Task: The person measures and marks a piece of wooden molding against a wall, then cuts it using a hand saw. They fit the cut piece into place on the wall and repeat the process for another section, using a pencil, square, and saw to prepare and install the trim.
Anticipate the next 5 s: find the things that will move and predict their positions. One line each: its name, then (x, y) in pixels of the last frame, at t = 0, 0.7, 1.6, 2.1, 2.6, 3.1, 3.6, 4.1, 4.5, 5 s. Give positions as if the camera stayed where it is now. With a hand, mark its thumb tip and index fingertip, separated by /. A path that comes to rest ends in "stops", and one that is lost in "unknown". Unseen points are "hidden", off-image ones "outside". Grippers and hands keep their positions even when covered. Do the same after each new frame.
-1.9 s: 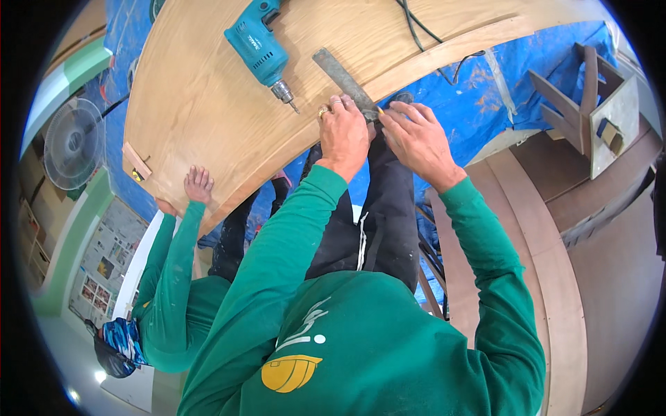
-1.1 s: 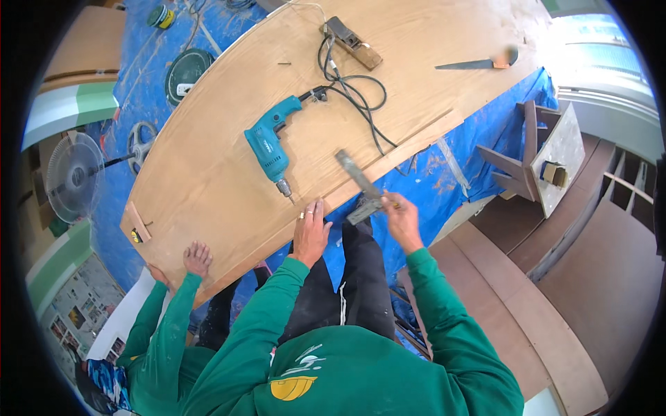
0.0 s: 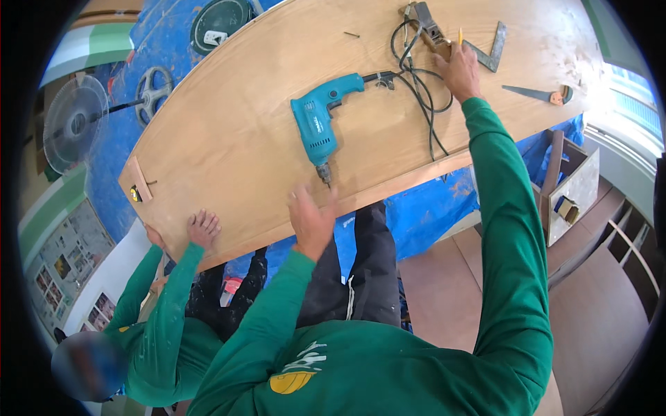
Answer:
yellow pencil: (460, 38) (460, 232) (391, 204) (365, 193) (375, 200) (402, 99) (392, 104) stops
teal corded electric drill: (315, 120) (343, 77) (341, 91) stops
wooden hand plane: (430, 31) (453, 212) (362, 197) (328, 181) (314, 170) stops
long wooden molding strip: (317, 215) (317, 215) (321, 222) (310, 207) (312, 201) (326, 192) (334, 190) (319, 199) (318, 198) (313, 202)
hand saw with orange handle: (541, 95) (541, 95) (541, 95) (541, 95) (541, 95) (541, 95) (541, 95) (536, 83) (529, 168) (365, 210)
left hand: (337, 195)/(308, 181) (355, 104)/(313, 93) (323, 223)/(319, 204) (319, 210)/(312, 193) (322, 200)/(305, 183) (327, 168)/(301, 163) (319, 172)/(295, 172) (314, 173)/(297, 175) (333, 170)/(302, 161) (346, 174)/(303, 156)
right hand: (438, 56)/(454, 45) (439, 239)/(444, 232) (366, 222)/(383, 207) (341, 212)/(356, 196) (361, 220)/(367, 203) (383, 113)/(395, 100) (545, 119)/(548, 116) (556, 104)/(555, 97) (516, 199)/(520, 188) (380, 225)/(386, 208)

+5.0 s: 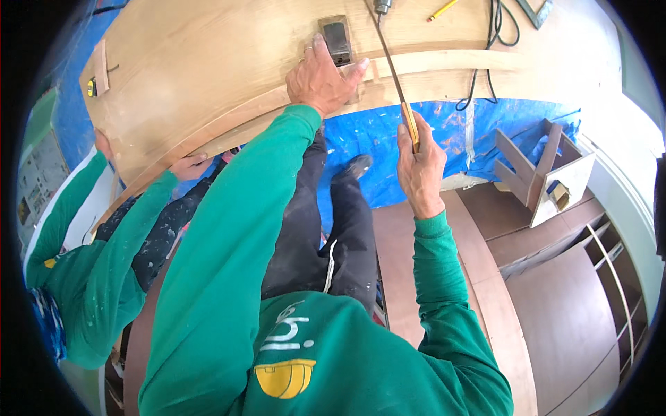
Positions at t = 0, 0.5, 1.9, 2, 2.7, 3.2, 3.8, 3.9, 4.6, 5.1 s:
long wooden molding strip: (317, 85) (321, 79) (319, 80) (318, 82) (312, 67) stops
hand saw with orange handle: (400, 94) (382, 83) (387, 117) (395, 149) (394, 127) (395, 135) (396, 136) (386, 111) (371, 52) (374, 59)
left hand: (365, 65)/(315, 37) (366, 63)/(317, 33) (347, 49)/(314, 33) (345, 49)/(314, 35) (337, 34)/(305, 26) (338, 36)/(304, 26) (340, 34)/(308, 25) stops
right hand: (401, 130)/(411, 112) (386, 113)/(395, 100) (389, 153)/(395, 143) (399, 187)/(405, 174) (399, 168)/(404, 160) (400, 175)/(406, 168) (401, 174)/(406, 169) (394, 152)/(399, 148) (376, 87)/(384, 89) (378, 98)/(385, 97)

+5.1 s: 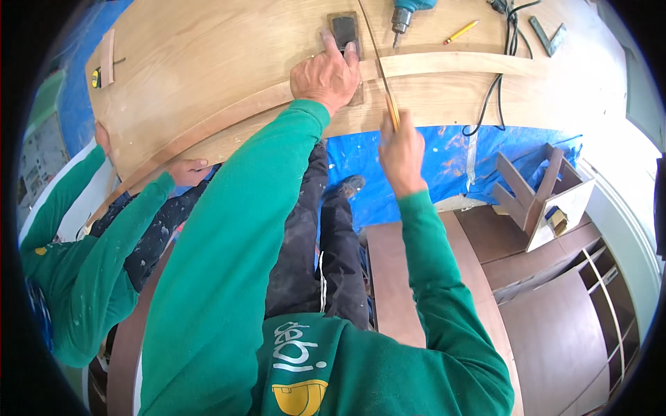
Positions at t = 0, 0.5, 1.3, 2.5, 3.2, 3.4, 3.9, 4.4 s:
long wooden molding strip: (323, 81) (321, 83) (317, 82) (316, 76) (321, 102) (320, 99) (316, 98) (313, 95)
hand saw with orange handle: (384, 79) (389, 107) (380, 88) (378, 73) (387, 146) (376, 108) (378, 122) (379, 140)
left hand: (352, 50)/(322, 35) (350, 50)/(320, 33) (344, 49)/(314, 34) (345, 46)/(318, 29) (351, 73)/(326, 52) (350, 70)/(325, 48) (347, 67)/(319, 46) (343, 66)/(318, 46)
right hand: (385, 119)/(392, 118) (388, 149)/(395, 148) (383, 130)/(390, 130) (379, 116)/(388, 122) (390, 182)/(395, 180) (378, 139)/(384, 138) (381, 159)/(387, 162) (383, 176)/(391, 180)

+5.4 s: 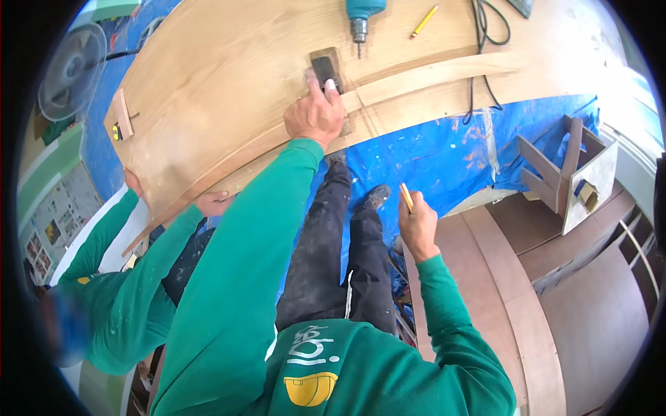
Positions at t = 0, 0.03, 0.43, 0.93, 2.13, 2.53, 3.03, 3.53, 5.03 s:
long wooden molding strip: (312, 118) (315, 118) (312, 117) (309, 117) (309, 116) (308, 114) (307, 114) (307, 113) (302, 106)
hand saw with orange handle: (391, 161) (393, 161) (392, 163) (386, 150) (388, 159) (387, 156) (376, 134) (373, 121) (370, 120)
right hand: (395, 184)/(401, 187) (398, 186)/(404, 189) (398, 191)/(404, 194) (392, 184)/(400, 185) (397, 190)/(404, 191) (398, 187)/(405, 190) (387, 166)/(394, 171) (385, 160)/(393, 166) (380, 164)/(387, 163)

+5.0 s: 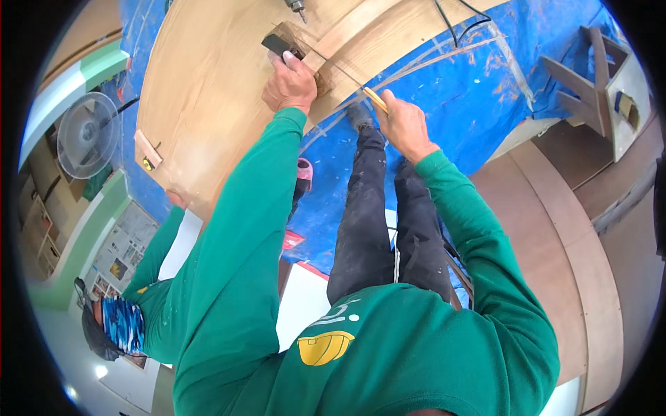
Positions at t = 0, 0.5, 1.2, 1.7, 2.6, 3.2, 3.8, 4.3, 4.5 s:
long wooden molding strip: (286, 89) (283, 94) (281, 96) (277, 93) (262, 131) (244, 171) (279, 111) hidden hidden
short wooden molding piece: hidden hidden hidden hidden outside (399, 11) outside (534, 172) (535, 266)
hand saw with orange handle: (352, 79) (369, 111) (363, 109) (367, 111) (502, 19) outside stops
left hand: (291, 60)/(272, 59) (289, 60)/(271, 60) (286, 61)/(276, 62) (284, 58)/(272, 60) (289, 62)/(270, 59) (300, 76)/(277, 73) (259, 57)/(253, 51) (510, 5)/(518, 27) (589, 182)/(580, 184)
right hand: (380, 118)/(387, 115) (401, 154)/(406, 148) (394, 157)/(399, 151) (399, 156)/(403, 151) (479, 49)/(501, 34) (413, 26)/(393, 8) (400, 3)/outside (478, 196)/(499, 166) (479, 259)/(499, 227)

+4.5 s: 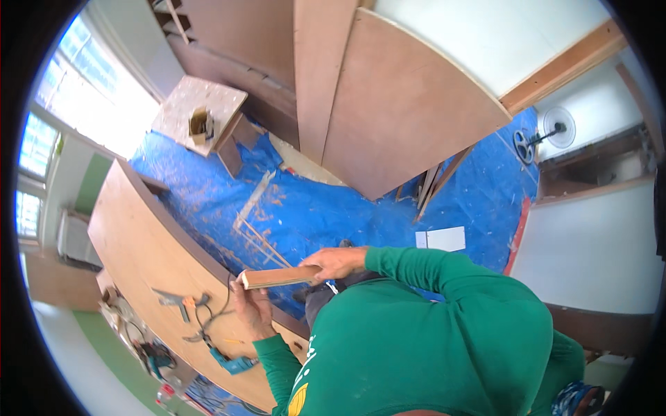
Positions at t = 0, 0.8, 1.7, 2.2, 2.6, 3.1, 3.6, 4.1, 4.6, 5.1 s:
short wooden molding piece: (284, 276) (347, 148) (468, 66) (471, 67) (462, 65) (481, 58) (474, 58) (477, 60) (475, 55) (483, 64)
left hand: (235, 281)/(241, 272) (313, 119)/(313, 111) (398, 22)/(411, 19) (402, 27)/(411, 19) (398, 29)/(413, 21) (406, 27)/(418, 18) (399, 26)/(405, 16) (410, 33)/(416, 17) (469, 76)/(473, 64) (465, 78)/(470, 66)
right hand: (316, 284)/(301, 269) (351, 186)/(347, 188) (432, 46)/(432, 43) (429, 48)/(432, 39) (508, 107)/(514, 100) (506, 109)/(514, 98) (504, 109)/(508, 96) (510, 111)/(509, 94) (497, 126)/(501, 104) (372, 307)/(374, 313)

